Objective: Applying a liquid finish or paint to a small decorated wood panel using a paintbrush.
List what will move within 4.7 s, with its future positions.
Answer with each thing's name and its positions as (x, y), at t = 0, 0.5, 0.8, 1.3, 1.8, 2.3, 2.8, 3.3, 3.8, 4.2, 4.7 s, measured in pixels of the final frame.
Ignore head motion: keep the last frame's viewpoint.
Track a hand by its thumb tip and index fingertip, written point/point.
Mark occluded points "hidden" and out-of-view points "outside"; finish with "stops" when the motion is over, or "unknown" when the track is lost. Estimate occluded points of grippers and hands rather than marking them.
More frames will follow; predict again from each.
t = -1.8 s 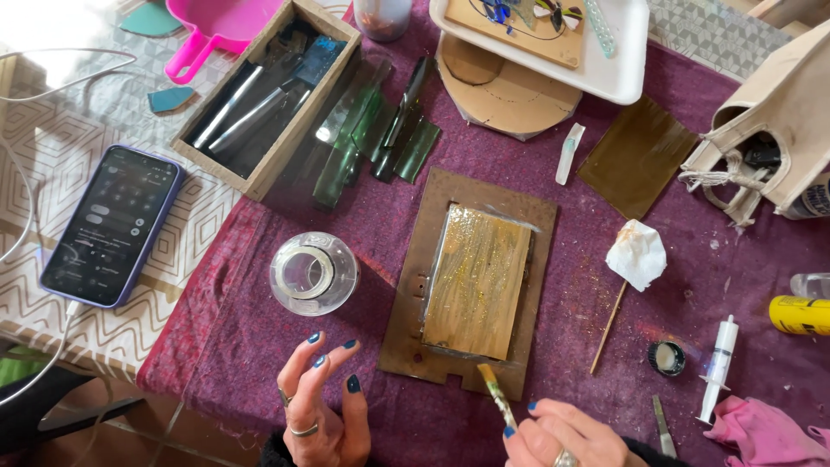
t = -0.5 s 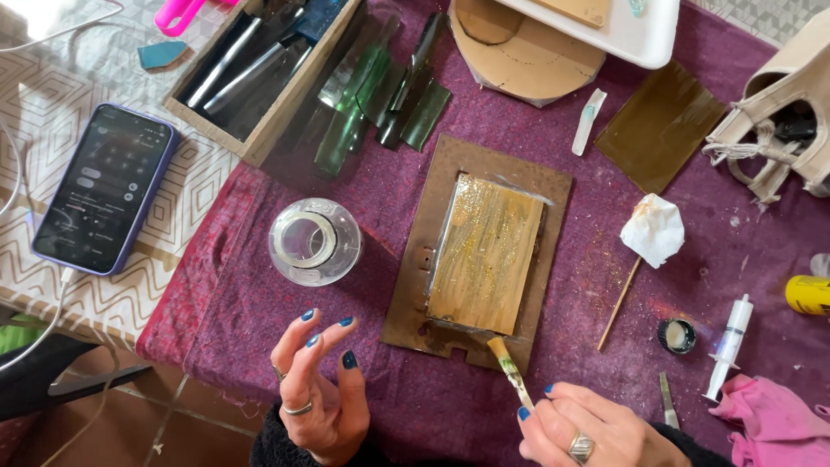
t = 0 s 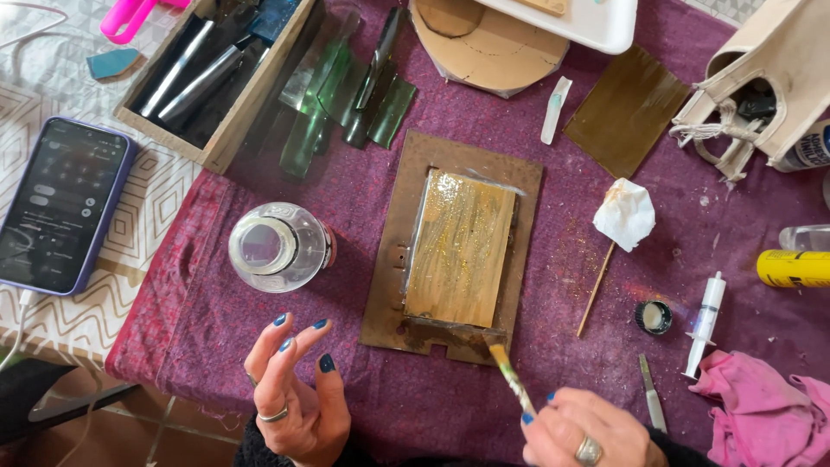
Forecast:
small paintbrush with yellow bristles: (523, 397) (505, 407) (494, 393) (483, 396) (502, 401) (523, 408) (515, 416) (500, 404) (538, 320) (554, 315) (560, 259)
right hand: (519, 430)/(534, 425) (502, 440)/(514, 429) (484, 415)/(502, 411) (478, 428)/(492, 422) (516, 431)/(516, 432) (534, 435)/(540, 439) (527, 437)/(530, 443) (506, 432)/(508, 431) (536, 348)/(538, 327) (571, 312)/(555, 320) (574, 275)/(566, 270)

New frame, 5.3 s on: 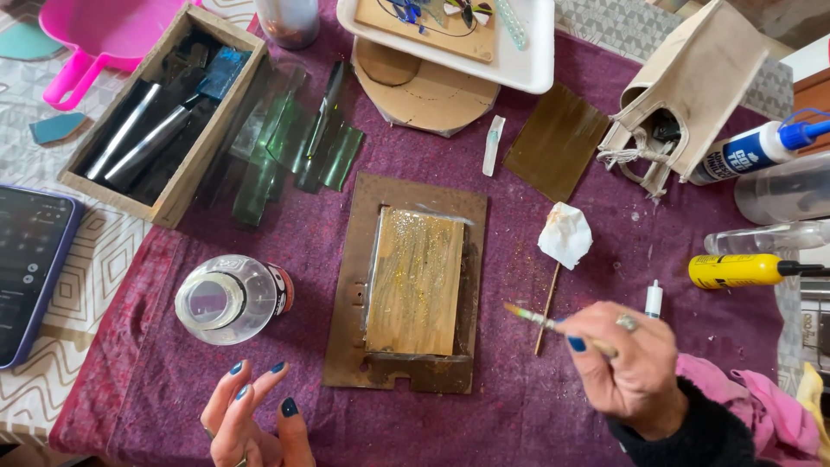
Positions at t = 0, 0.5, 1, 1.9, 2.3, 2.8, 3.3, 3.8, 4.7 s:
small paintbrush with yellow bristles: (559, 327) (506, 382) (512, 204) (510, 221) (519, 230) (516, 220) (576, 286) (586, 319) (501, 191)
left hand: (283, 399)/(244, 392) (286, 402)/(246, 396) (285, 397)/(246, 389) (287, 393)/(246, 384) (289, 391)/(246, 383) (288, 394)/(246, 384) (288, 395)/(243, 386) (290, 392)/(248, 383) (300, 396)/(272, 384)
right hand: (565, 342)/(557, 335) (513, 387)/(514, 373) (518, 212)/(518, 204) (514, 228)/(517, 223) (524, 225)/(528, 224) (517, 228)/(518, 219) (581, 313)/(570, 302) (596, 321)/(595, 319) (507, 171)/(509, 169)

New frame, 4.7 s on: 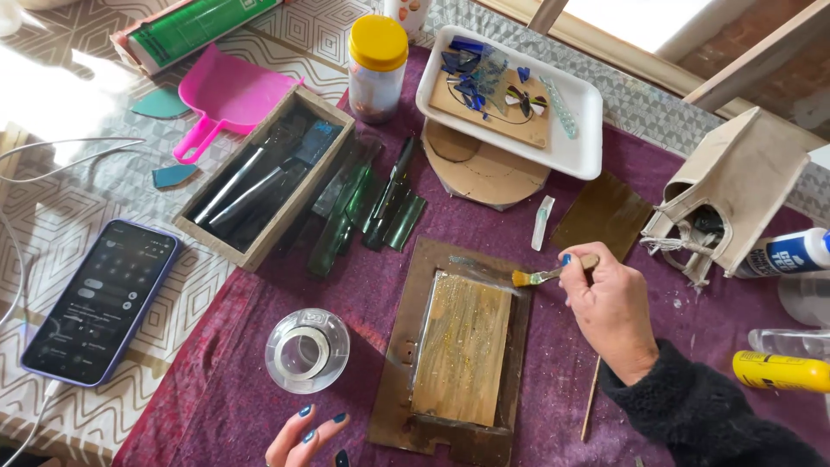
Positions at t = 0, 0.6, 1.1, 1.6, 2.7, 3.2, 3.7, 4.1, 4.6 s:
small paintbrush with yellow bristles: (555, 272) (470, 244) (508, 244) (516, 250) (442, 239) (442, 248) (436, 255) (444, 253) (458, 258)
right hand: (563, 256)/(563, 253) (482, 230)/(474, 234) (508, 233)/(511, 241) (516, 227)/(515, 231) (441, 224)/(442, 219) (449, 255)/(446, 250) (442, 269)/(440, 256) (450, 265)/(446, 253) (471, 263)/(461, 260)

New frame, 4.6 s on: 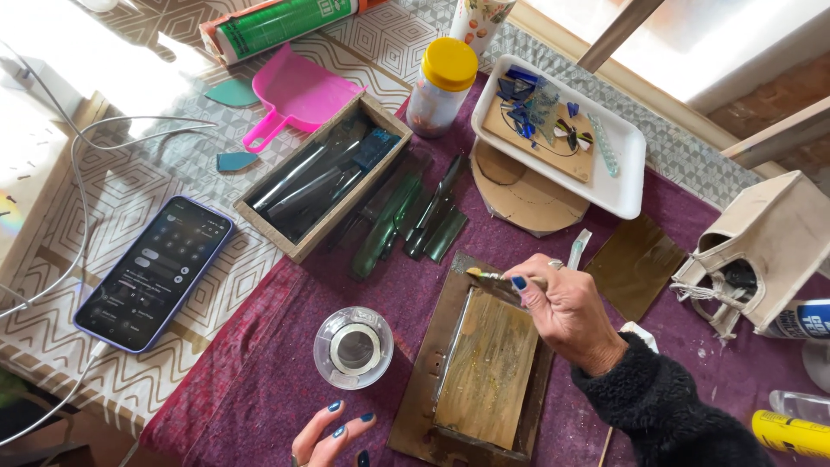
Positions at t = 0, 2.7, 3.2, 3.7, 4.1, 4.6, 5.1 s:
small paintbrush with yellow bristles: (507, 278) (567, 304) (617, 305) (532, 267) (496, 258) (494, 248) (467, 333)
right hand: (520, 284)/(510, 280) (580, 298)/(573, 299) (624, 291)/(623, 296) (532, 254)/(536, 258) (498, 244)/(500, 248) (503, 238)/(499, 242) (473, 328)/(474, 334)

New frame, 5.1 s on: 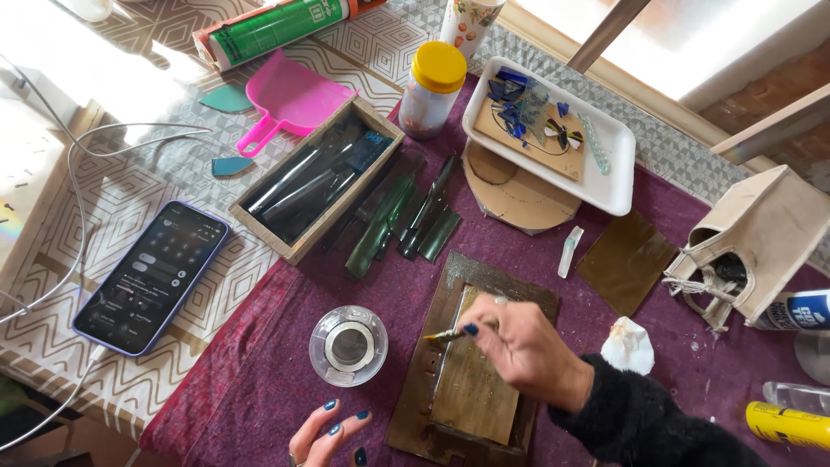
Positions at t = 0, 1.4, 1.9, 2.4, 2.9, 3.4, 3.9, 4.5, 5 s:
small paintbrush with yellow bristles: (462, 331) (636, 465) (460, 309) (471, 274) (448, 328) (440, 324) (488, 239) (471, 273) (415, 447)
right hand: (467, 326)/(469, 332) outside/(639, 456) (468, 337)/(462, 316) (476, 278)/(477, 280) (457, 327)/(453, 330) (452, 327)/(444, 324) (492, 245)/(486, 250) (479, 273)/(479, 280) outside/(416, 450)

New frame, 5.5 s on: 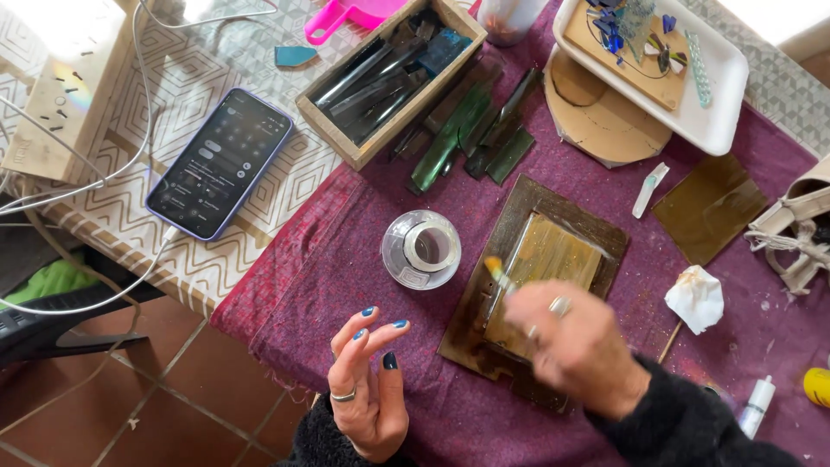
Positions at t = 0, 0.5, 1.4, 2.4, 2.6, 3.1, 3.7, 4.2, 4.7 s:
small paintbrush with yellow bristles: (514, 297) (494, 345) (700, 401) (518, 430) (508, 405) (509, 397) (492, 397) (483, 387) (484, 382)
left hand: (390, 363)/(357, 333) (391, 361)/(359, 329) (364, 338)/(328, 319) (394, 362)/(365, 324) (393, 360)/(362, 321) (393, 361)/(365, 320) stops
right hand: (519, 318)/(514, 313) (505, 350)/(502, 345) (698, 433)/(708, 416) (516, 452)/(524, 436) (518, 434)/(518, 414) (510, 419)/(514, 400) (494, 422)/(498, 405) (480, 420)/(485, 399) (503, 395)/(498, 382)

